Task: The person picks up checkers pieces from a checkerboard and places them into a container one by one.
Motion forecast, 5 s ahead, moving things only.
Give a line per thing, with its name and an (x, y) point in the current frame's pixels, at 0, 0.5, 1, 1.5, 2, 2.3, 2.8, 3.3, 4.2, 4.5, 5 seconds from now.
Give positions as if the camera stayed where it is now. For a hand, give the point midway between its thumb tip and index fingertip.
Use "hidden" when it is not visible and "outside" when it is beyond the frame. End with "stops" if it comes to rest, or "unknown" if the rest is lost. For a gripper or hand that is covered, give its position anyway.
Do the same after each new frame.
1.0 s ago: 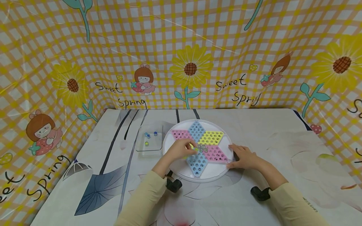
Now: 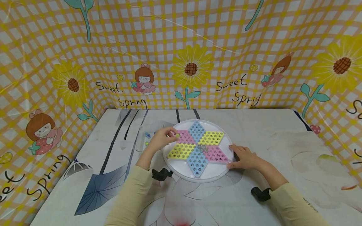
yellow-green glass marble: (177, 136) (163, 131) (155, 133) (150, 134) (154, 137) stops
left hand: (188, 136) (173, 133) (165, 134) (161, 135) (161, 135) (163, 135) (178, 135) (191, 138) (208, 145) (209, 147) (208, 149)

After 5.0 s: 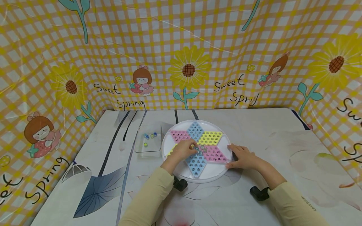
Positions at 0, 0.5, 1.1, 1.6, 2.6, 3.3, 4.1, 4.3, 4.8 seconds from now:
pale blue glass marble: (197, 148) (196, 147) (187, 141) (176, 136) (157, 134) (150, 136) (150, 138) stops
left hand: (207, 149) (205, 146) (197, 140) (187, 136) (169, 134) (162, 135) (177, 136) (182, 137) (198, 142)

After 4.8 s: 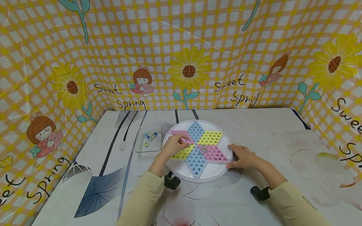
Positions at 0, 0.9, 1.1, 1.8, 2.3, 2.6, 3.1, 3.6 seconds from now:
clear glass marble: (201, 151) (201, 151) (201, 151) (201, 151) (201, 148) (199, 145) (191, 138) (178, 134)
left hand: (198, 141) (211, 151) (211, 152) (211, 152) (210, 148) (208, 145) (201, 138) (189, 134)

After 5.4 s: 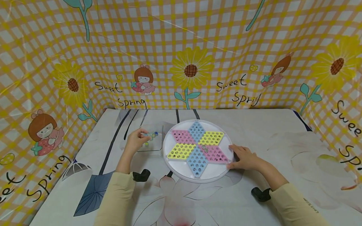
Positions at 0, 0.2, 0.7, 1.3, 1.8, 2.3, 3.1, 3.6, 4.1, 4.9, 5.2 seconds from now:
clear glass marble: (151, 138) (160, 136) stops
clear glass marble: (206, 151) (206, 151) (206, 151) (206, 151) (206, 151) (206, 151) (206, 151) (205, 152) (205, 152) (198, 146) (188, 140)
left hand: (160, 135) (159, 135) (164, 133) (182, 135) (197, 138) (211, 146) (217, 151) (216, 154) (215, 154) (207, 146) (198, 140)

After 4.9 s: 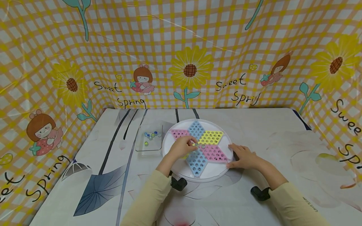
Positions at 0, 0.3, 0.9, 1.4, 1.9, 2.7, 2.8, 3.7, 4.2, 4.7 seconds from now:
clear glass marble: (197, 146) (188, 140) (174, 137) (164, 135) (158, 134) (146, 140) (147, 147) stops
left hand: (206, 145) (198, 140) (185, 137) (175, 135) (167, 135) (156, 138) (156, 139) (162, 136) (183, 135) (199, 136)

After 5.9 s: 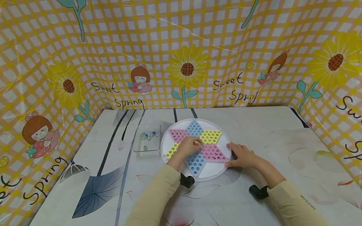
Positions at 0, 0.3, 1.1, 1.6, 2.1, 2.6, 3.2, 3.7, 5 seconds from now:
clear glass marble: (201, 146) (201, 146) (201, 145) (199, 144) (191, 141) (181, 138) (173, 134) (163, 131) hidden
left hand: (212, 145) (212, 145) (211, 145) (208, 144) (201, 141) (191, 138) (183, 134) (174, 131) unknown

